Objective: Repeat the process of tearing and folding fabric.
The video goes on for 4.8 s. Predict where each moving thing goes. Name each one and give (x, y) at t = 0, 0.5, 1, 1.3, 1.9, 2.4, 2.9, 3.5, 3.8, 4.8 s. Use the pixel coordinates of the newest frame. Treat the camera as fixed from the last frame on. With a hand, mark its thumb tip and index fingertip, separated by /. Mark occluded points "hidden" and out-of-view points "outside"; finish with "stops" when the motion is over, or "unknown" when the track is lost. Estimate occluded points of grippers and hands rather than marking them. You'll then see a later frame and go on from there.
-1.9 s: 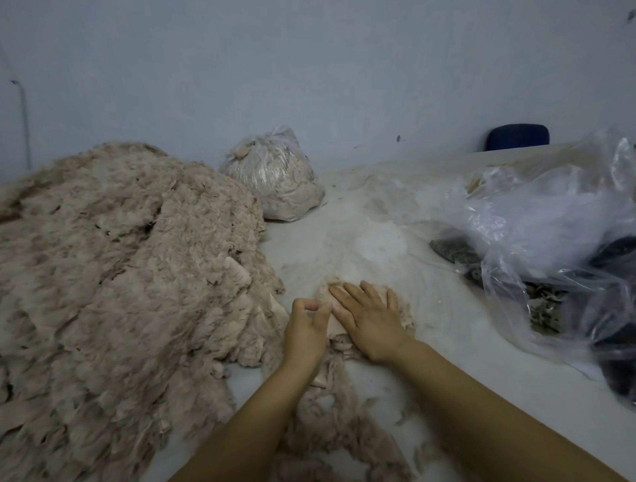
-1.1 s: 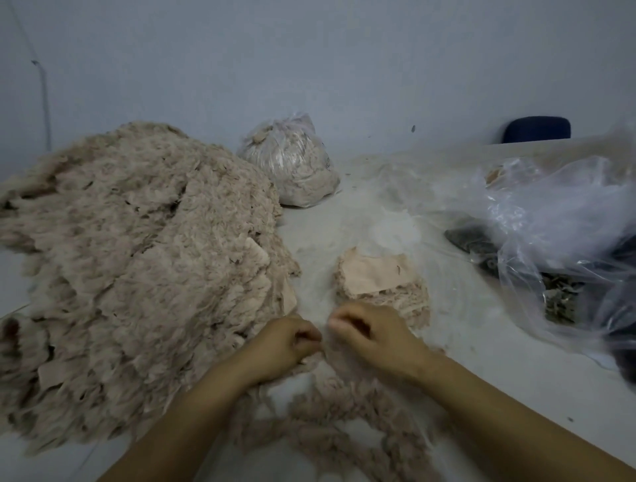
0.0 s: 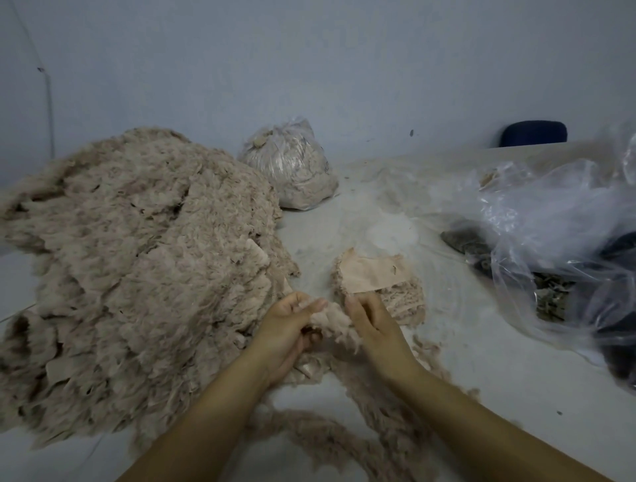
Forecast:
small beige fur fabric piece: (333, 324) (324, 344) (332, 342) (331, 324) (335, 297) (360, 259) (358, 288) (381, 251) stops
small beige fur fabric piece: hidden hidden hidden hidden hidden hidden hidden (287, 342) (297, 353) (302, 329)
left hand: (329, 304)/(321, 307) (328, 296)/(319, 311) (334, 307)/(340, 311) (306, 296)/(299, 320) (329, 269)/(324, 273) (334, 235)/(334, 251) (344, 267)/(350, 278) (279, 325)/(295, 302) (276, 346)/(287, 336) (256, 303)/(256, 310)
right hand: (343, 298)/(344, 315) (319, 318)/(329, 311) (338, 301)/(344, 323) (359, 286)/(354, 311) (349, 273)/(326, 290) (368, 234)/(376, 249) (351, 268)/(349, 259) (301, 354)/(299, 337) (320, 370)/(326, 367) (312, 313)/(322, 323)

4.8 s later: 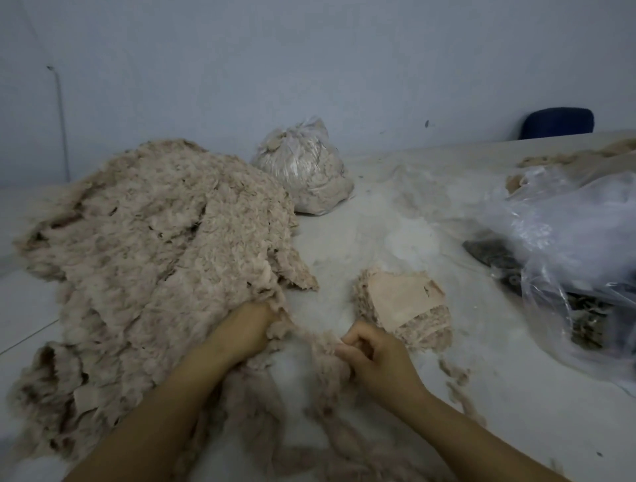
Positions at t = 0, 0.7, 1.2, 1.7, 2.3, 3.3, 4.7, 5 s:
small beige fur fabric piece: (326, 358) (339, 324) (367, 312) (355, 319) (359, 316) (348, 319) (404, 290) (405, 291)
left hand: (277, 325)/(277, 331) (330, 301)/(319, 314) (320, 322)/(319, 347) (341, 305)/(339, 315) (337, 290)/(342, 300) (311, 288)/(312, 306) (376, 262)/(363, 266) (342, 331)/(325, 314)
right hand: (336, 341)/(348, 355) (353, 313)/(368, 314) (383, 279)/(384, 298) (366, 274)/(370, 295) (365, 269)/(369, 286) (365, 278)/(365, 298) (425, 277)/(433, 287) (440, 271)/(448, 273)

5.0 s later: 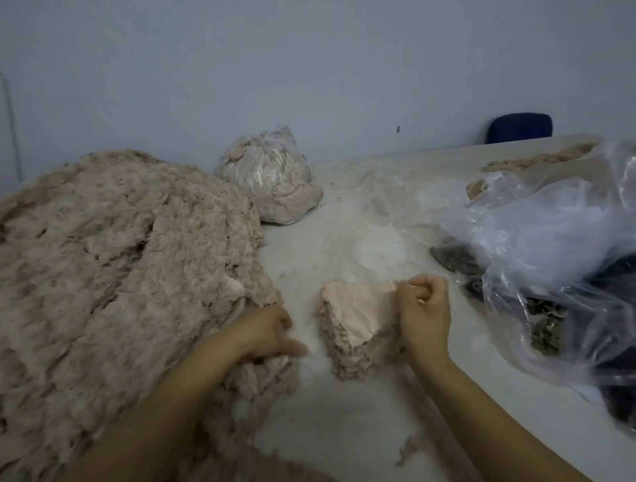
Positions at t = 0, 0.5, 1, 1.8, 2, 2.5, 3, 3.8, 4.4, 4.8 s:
small beige fur fabric piece: hidden hidden (201, 302) (235, 309) (244, 311) (241, 316) (272, 309) (278, 316) (292, 334) (289, 341)
left hand: (305, 349)/(289, 330) (263, 349)/(267, 334) (193, 304)/(170, 284) (235, 280)/(203, 311) (227, 274)/(216, 309) (259, 291)/(273, 309) (268, 322)/(266, 304) (270, 290)/(281, 290) (283, 325)/(289, 304) (275, 301)/(285, 307)
right hand: (401, 282)/(408, 284) (262, 348)/(271, 318) (200, 307)/(205, 324) (269, 281)/(260, 286) (266, 283)/(255, 290) (279, 288)/(270, 294) (304, 276)/(312, 293) (289, 305)/(305, 288) (306, 296)/(302, 302) (300, 295)/(310, 301)

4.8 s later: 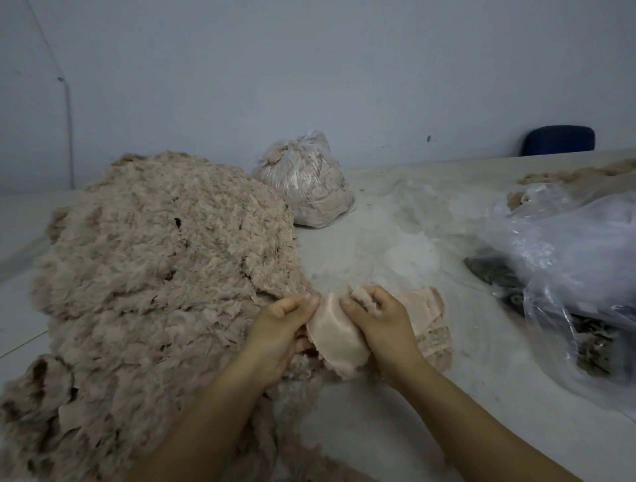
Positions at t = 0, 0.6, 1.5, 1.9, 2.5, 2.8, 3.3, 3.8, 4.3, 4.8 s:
small beige fur fabric piece: (337, 336) (342, 350) (318, 346) (342, 337) (368, 370) (390, 305) (407, 315) stops
left hand: (315, 298)/(324, 306) (343, 298)/(359, 308) (321, 297)/(331, 311) (324, 283)/(343, 292) (379, 303)/(384, 328) (353, 284)/(343, 274) (368, 271)/(357, 265) (376, 321)/(369, 302) (352, 313)/(362, 307) (275, 363)/(280, 359)
right hand: (340, 294)/(348, 302) (345, 288)/(351, 304) (397, 269)/(386, 282) (344, 308)/(344, 338) (352, 329)/(371, 326) (407, 277)/(423, 308) (435, 283)/(437, 272) (380, 340)/(385, 306) (391, 305)/(383, 281) (286, 356)/(287, 367)

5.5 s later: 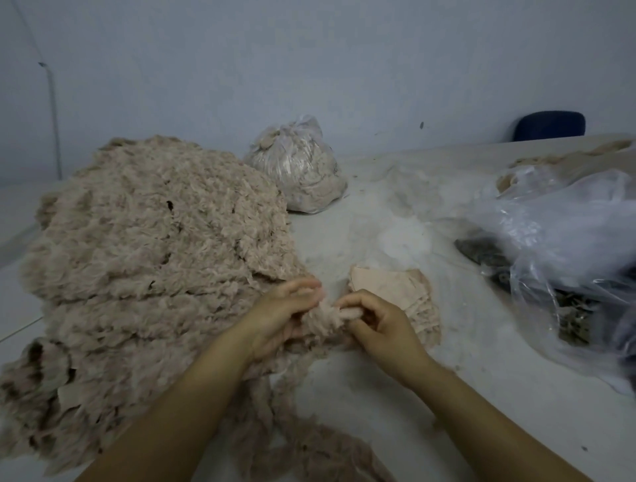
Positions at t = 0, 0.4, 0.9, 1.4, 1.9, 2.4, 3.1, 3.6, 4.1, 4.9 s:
small beige fur fabric piece: (324, 320) (320, 330) (359, 299) (358, 311) (346, 297) (365, 290) (399, 292) stops
small beige fur fabric piece: hidden hidden hidden hidden hidden hidden hidden (271, 339) (284, 335) (318, 289)
left hand: (323, 288)/(326, 291) (318, 285)/(322, 278) (305, 316)/(318, 314) (363, 308)/(358, 290) (315, 262)/(344, 270) (328, 258)/(343, 267) (332, 276)/(327, 289) (247, 344)/(246, 345) (292, 319)/(294, 329) (276, 326)/(269, 331)
right hand: (343, 316)/(333, 311) (318, 324)/(324, 325) (375, 271)/(367, 288) (348, 263)/(337, 289) (363, 265)/(358, 284) (374, 260)/(375, 282) (417, 253)/(421, 254) (294, 346)/(292, 335) (274, 342)/(279, 328) (338, 289)/(341, 283)

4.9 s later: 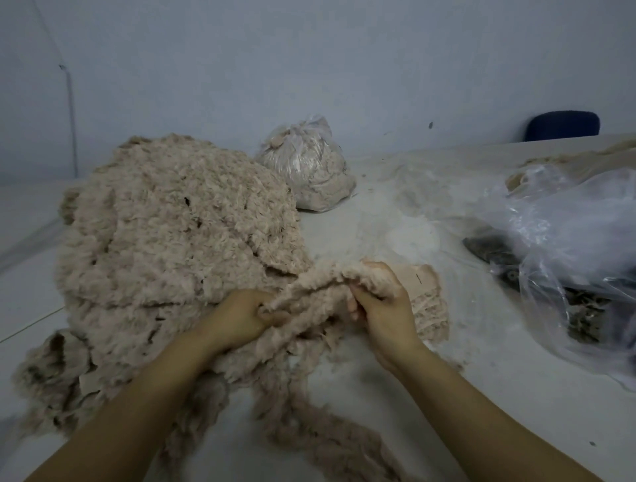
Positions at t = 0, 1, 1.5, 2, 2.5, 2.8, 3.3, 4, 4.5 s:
small beige fur fabric piece: (328, 283) (319, 332) (319, 319) (333, 301) (365, 302) (358, 319) (358, 335) (329, 312) (366, 303)
left hand: (286, 318)/(279, 324) (324, 303)/(310, 290) (309, 273)/(314, 293) (291, 270)/(293, 291) (347, 294)/(345, 312) (353, 319)/(336, 319) (332, 277)/(328, 293) (329, 275)/(322, 290) (314, 256)/(316, 286)
right hand: (348, 282)/(351, 276) (331, 318)/(333, 305) (340, 290)/(331, 295) (366, 266)/(363, 281) (379, 257)/(370, 262) (355, 272)/(358, 275) (369, 268)/(362, 287) (371, 324)/(393, 334) (388, 263)/(397, 284)

